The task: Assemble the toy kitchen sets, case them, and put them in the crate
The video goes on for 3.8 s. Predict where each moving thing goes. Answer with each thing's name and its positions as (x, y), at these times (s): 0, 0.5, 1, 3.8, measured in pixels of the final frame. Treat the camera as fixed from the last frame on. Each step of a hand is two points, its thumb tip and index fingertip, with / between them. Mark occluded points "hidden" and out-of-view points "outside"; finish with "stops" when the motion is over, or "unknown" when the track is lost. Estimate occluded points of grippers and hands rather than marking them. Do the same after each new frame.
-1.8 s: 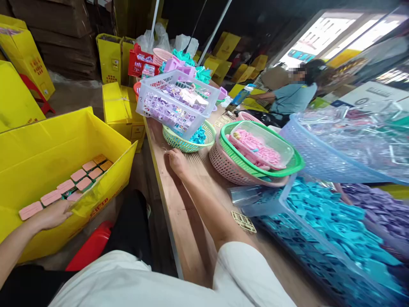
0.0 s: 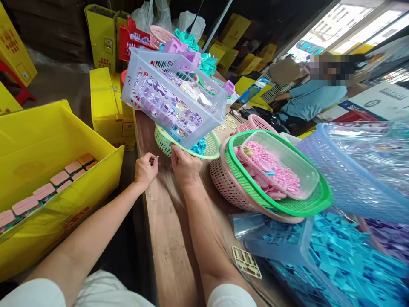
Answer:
left hand: (157, 161)/(160, 163) (171, 161)/(171, 164) (193, 187)/(194, 191) (51, 247)/(50, 233)
right hand: (173, 151)/(171, 147) (171, 160)/(165, 159) (226, 181)/(219, 183) (79, 217)/(71, 214)

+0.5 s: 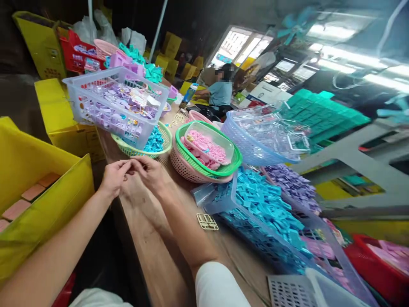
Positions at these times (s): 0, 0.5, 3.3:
left hand: (135, 159)/(136, 163) (157, 177)/(158, 181) (16, 300)/(11, 284)
right hand: (134, 158)/(130, 159) (178, 166)/(175, 169) (52, 249)/(39, 249)

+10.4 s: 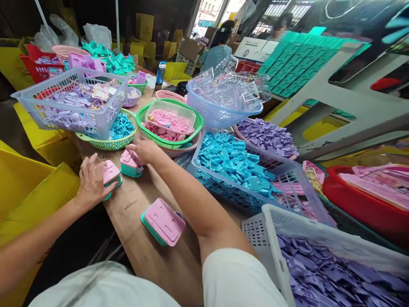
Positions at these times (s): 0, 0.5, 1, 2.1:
pink and teal toy kitchen set: (132, 163) (152, 172) (159, 174) (150, 176)
pink and teal toy kitchen set: (110, 177) (125, 168) (123, 159) (123, 159)
pink and teal toy kitchen set: (163, 223) (163, 223) (166, 211) hidden
left hand: (117, 181)/(109, 167) (127, 176)/(139, 157) (154, 187)/(171, 166) (149, 192)/(167, 177)
right hand: (137, 161)/(128, 149) (142, 178)/(153, 163) (155, 231)/(172, 208) unknown

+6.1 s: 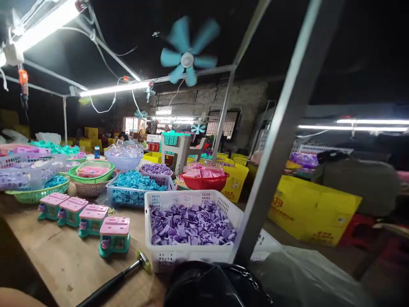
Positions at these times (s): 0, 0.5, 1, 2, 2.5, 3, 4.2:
gray flip-lid tumbler: hidden hidden outside (38, 246) (38, 243) (0, 263) (9, 266)

